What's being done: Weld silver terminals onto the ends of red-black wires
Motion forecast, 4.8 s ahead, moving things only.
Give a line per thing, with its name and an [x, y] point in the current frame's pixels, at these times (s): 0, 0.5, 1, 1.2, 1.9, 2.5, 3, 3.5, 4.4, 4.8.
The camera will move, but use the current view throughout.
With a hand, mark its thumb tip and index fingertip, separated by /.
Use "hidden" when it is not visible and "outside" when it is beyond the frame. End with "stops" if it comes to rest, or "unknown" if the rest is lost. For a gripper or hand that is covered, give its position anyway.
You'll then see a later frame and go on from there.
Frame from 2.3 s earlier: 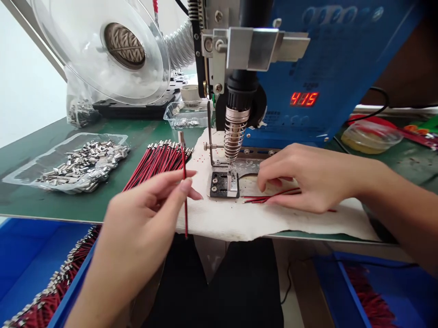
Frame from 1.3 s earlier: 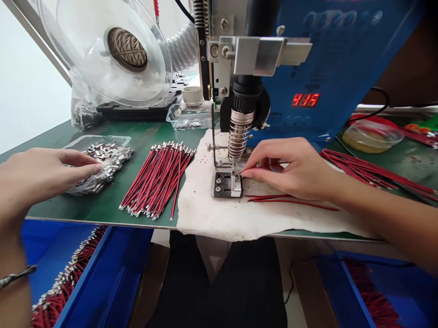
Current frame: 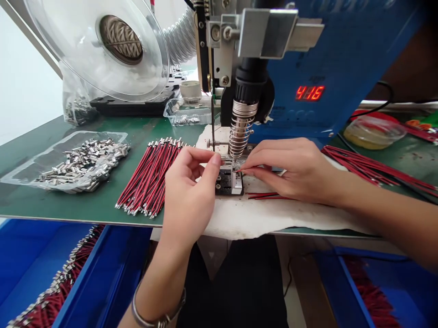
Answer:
left hand: [222, 155]/[216, 161] [231, 163]/[226, 168] stops

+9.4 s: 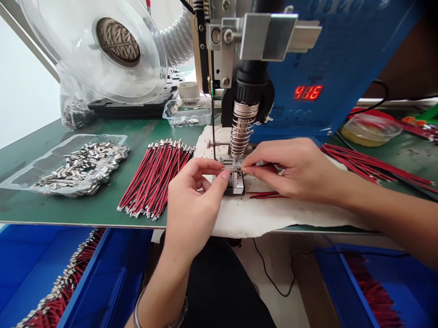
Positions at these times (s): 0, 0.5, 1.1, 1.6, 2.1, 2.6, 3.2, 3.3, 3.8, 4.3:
red-black wire: [273, 168] [273, 168] [273, 167] [274, 167] [274, 167] [275, 168] [281, 208] [280, 207] [178, 180] [180, 173]
silver terminal: [232, 169] [230, 170] [229, 168] [230, 169] [233, 170] [233, 170] [243, 207] [241, 206] [183, 141] [193, 149]
red-black wire: [267, 193] [267, 193] [267, 193] [267, 193] [267, 193] [267, 193] [267, 193] [267, 193] [267, 193] [280, 191]
left hand: [229, 173]/[223, 171] [229, 168]/[223, 170] [228, 167]/[221, 168] [228, 166]/[222, 170] [223, 162]/[224, 182] [222, 163]/[223, 184] [279, 218]/[283, 239] [279, 215]/[286, 234] [180, 164]/[177, 175] [184, 174]/[166, 187]
right hand: [248, 169]/[247, 176] [248, 169]/[245, 176] [248, 168]/[245, 176] [251, 168]/[245, 177] [251, 169]/[245, 177] [251, 170]/[244, 176] [262, 209]/[268, 219] [263, 211]/[265, 216] [268, 195]/[272, 192] [270, 192]/[268, 197]

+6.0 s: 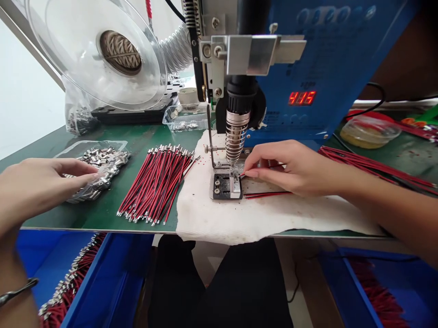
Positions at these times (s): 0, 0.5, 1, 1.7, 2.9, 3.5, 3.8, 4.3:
red-black wire: [275, 169] [272, 172] [270, 174] [270, 169] [267, 171] stops
silver terminal: hidden hidden [187, 167] [226, 171] stops

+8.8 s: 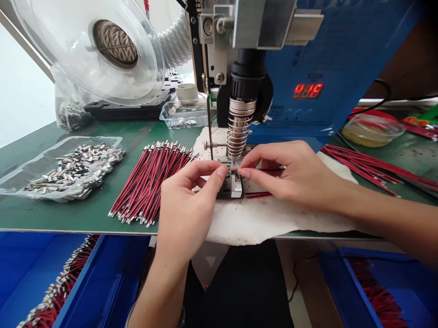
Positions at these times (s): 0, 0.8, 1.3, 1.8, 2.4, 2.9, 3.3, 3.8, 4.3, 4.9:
red-black wire: [272, 169] [273, 170] [273, 170] [274, 170] [274, 170] [273, 169] [275, 167] [275, 169] [275, 167] [278, 162]
left hand: [227, 167]/[224, 169] [229, 167]/[227, 173] [228, 169]/[228, 173] [220, 165]/[224, 175] [219, 164]/[222, 179] [218, 163]/[217, 186] stops
right hand: [240, 172]/[242, 177] [248, 170]/[243, 178] [248, 171]/[243, 179] [249, 171]/[245, 179] [249, 172]/[243, 181] [249, 171]/[244, 182] [249, 166]/[247, 174] [250, 172]/[250, 178] [248, 171]/[248, 177] [250, 164]/[248, 166]

